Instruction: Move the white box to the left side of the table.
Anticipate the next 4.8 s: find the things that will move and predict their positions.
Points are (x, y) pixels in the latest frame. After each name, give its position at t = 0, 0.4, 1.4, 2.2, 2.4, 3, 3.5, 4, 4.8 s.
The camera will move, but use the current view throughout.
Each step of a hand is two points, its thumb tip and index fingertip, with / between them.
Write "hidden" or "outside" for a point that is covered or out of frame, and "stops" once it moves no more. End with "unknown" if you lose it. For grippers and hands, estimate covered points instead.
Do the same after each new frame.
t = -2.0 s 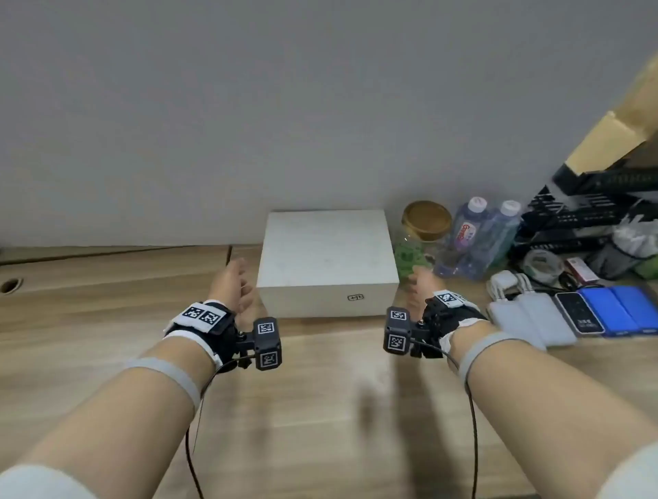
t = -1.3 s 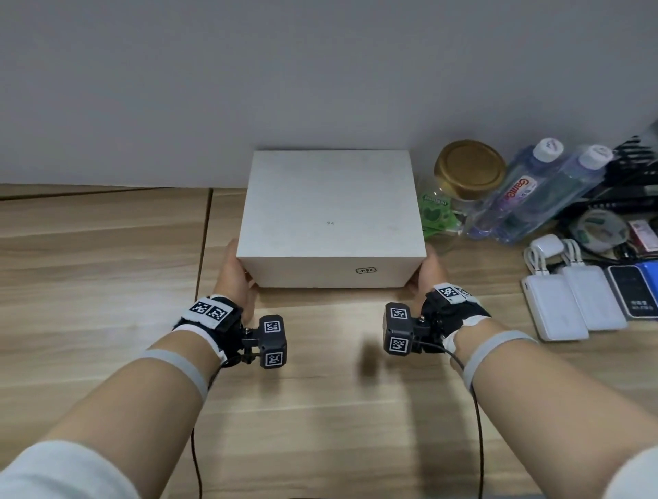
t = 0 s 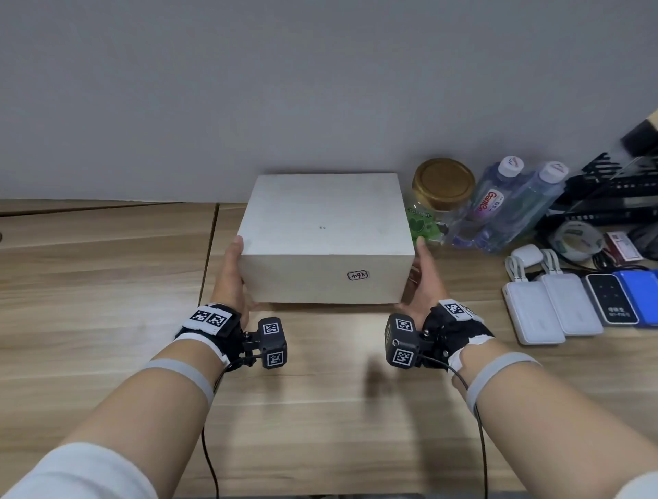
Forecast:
large white box: (326, 239) (324, 244) outside outside outside outside outside outside outside
left hand: (242, 238)/(262, 244) (242, 247)/(254, 253) outside outside outside outside outside outside outside
right hand: (413, 235)/(395, 253) (404, 238)/(391, 256) outside/(22, 400) outside outside outside outside outside outside

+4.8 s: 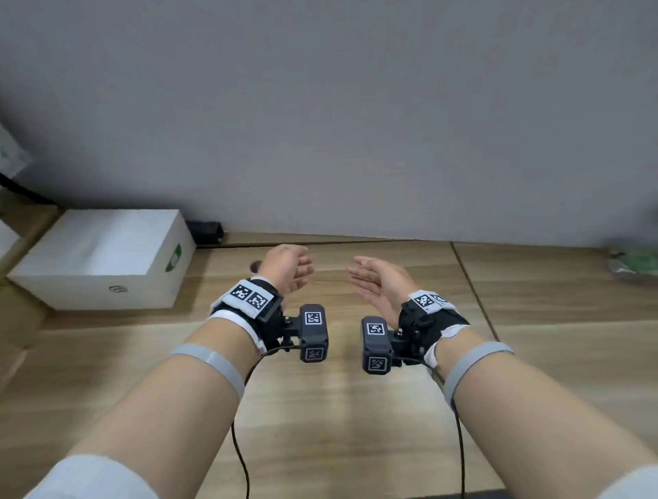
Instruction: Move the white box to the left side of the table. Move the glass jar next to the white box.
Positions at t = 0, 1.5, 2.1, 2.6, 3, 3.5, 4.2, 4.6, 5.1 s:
glass jar with gold lid: (635, 257) outside (643, 245) (604, 271) (527, 293) (400, 321) (242, 305) (214, 289) (200, 261)
left hand: (306, 252)/(308, 251) outside outside/(652, 211) outside/(593, 238) (593, 278)/(518, 275) (404, 302)/(379, 308) (184, 288)/(219, 297) (159, 267)/(186, 281) (156, 234)/(175, 248)
right hand: (364, 266)/(354, 260) outside outside outside (603, 269)/(568, 298) (452, 294)/(433, 328) (285, 279)/(279, 304) (235, 273)/(232, 276) (223, 260)/(220, 259)

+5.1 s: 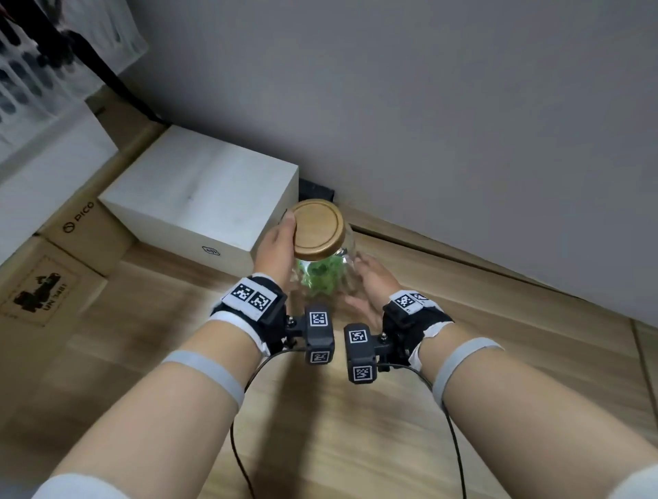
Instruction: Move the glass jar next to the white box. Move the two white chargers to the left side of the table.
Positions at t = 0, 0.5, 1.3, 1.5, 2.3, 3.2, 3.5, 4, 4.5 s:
glass jar with gold lid: (322, 250) (325, 215) stops
left hand: (290, 210)/(300, 226) (316, 187)/(315, 219) (510, 313)/(512, 322) outside outside outside outside outside outside
right hand: (354, 263)/(348, 258) (353, 247)/(354, 235) (580, 356)/(564, 346) outside outside outside outside outside outside

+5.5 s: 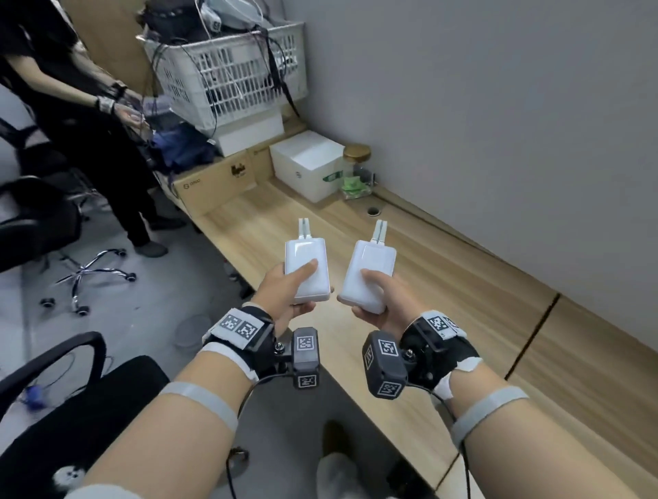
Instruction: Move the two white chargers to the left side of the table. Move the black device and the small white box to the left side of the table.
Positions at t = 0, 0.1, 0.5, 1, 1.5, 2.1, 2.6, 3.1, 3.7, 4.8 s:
white charger with cable loop: (306, 269) (293, 248) (255, 193) (262, 197) (262, 202) (259, 189) stops
white charger with cable loop: (367, 275) (352, 260) (330, 217) (298, 214) (289, 223) (271, 200) stops
left hand: (317, 260)/(313, 262) (299, 238)/(298, 242) (259, 180)/(258, 187) (262, 190)/(259, 196) (262, 198)/(259, 200) (252, 193)/(248, 188) (255, 198)/(255, 198) (252, 198)/(254, 194) (254, 198)/(259, 198) (394, 232)/(392, 234)
right hand: (361, 274)/(364, 271) (346, 254)/(347, 255) (322, 203)/(324, 207) (289, 202)/(292, 204) (278, 208)/(285, 216) (263, 193)/(269, 195) (260, 190)/(262, 192) (252, 189)/(255, 193) (253, 195)/(253, 198) (414, 244)/(413, 245)

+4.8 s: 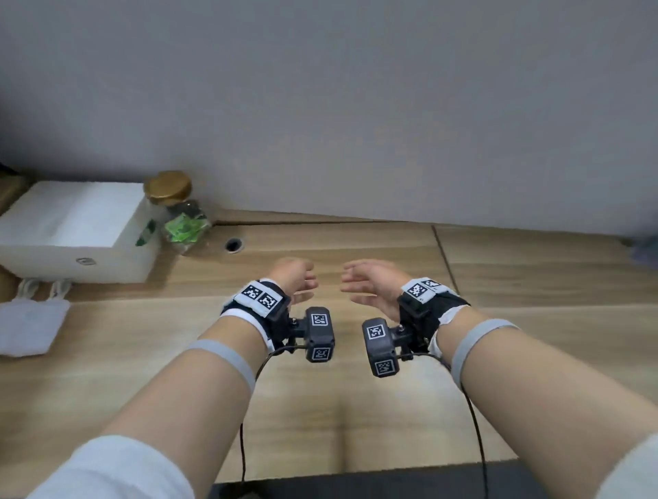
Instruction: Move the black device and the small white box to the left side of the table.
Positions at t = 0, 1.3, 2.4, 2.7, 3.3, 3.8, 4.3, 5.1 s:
black device with screen: hidden outside outside outside outside (564, 346) (362, 376) (164, 350)
small white earbud case: hidden outside outside outside outside (536, 433) (306, 490) (66, 406)
left hand: (311, 268)/(315, 273) outside outside outside outside (549, 432)/(534, 410) (317, 486)/(301, 465) (57, 397)/(68, 402)
right hand: (350, 269)/(342, 268) outside outside outside outside (580, 344)/(587, 339) (371, 375)/(367, 366) (155, 351)/(156, 352)

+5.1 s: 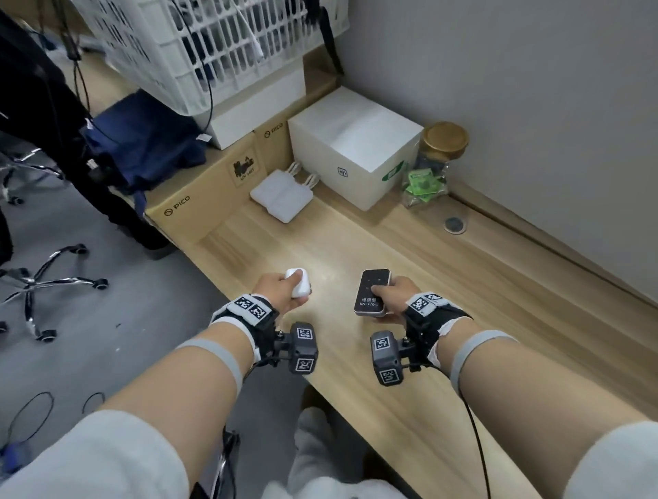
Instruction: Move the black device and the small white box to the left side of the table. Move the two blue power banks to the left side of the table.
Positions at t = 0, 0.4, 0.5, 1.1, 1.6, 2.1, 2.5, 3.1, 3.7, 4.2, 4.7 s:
black device with screen: (372, 291) (336, 267) (331, 259) (309, 218) (312, 215) (312, 215) (312, 215) (312, 215) hidden hidden hidden
small white earbud case: (298, 282) (274, 233) (271, 223) (263, 214) (321, 212) (388, 218) (390, 208) (390, 208) hidden hidden hidden
left hand: (300, 275)/(301, 280) (267, 220)/(274, 236) (265, 209)/(277, 226) (256, 200)/(260, 211) (316, 201)/(315, 210) (310, 222)/(314, 222) (331, 221)/(335, 222) outside unknown
right hand: (372, 292)/(373, 292) (332, 260)/(336, 266) (329, 253)/(331, 259) (311, 222)/(308, 220) (317, 209)/(320, 211) (375, 218)/(390, 215) (390, 230)/(395, 225) outside unknown

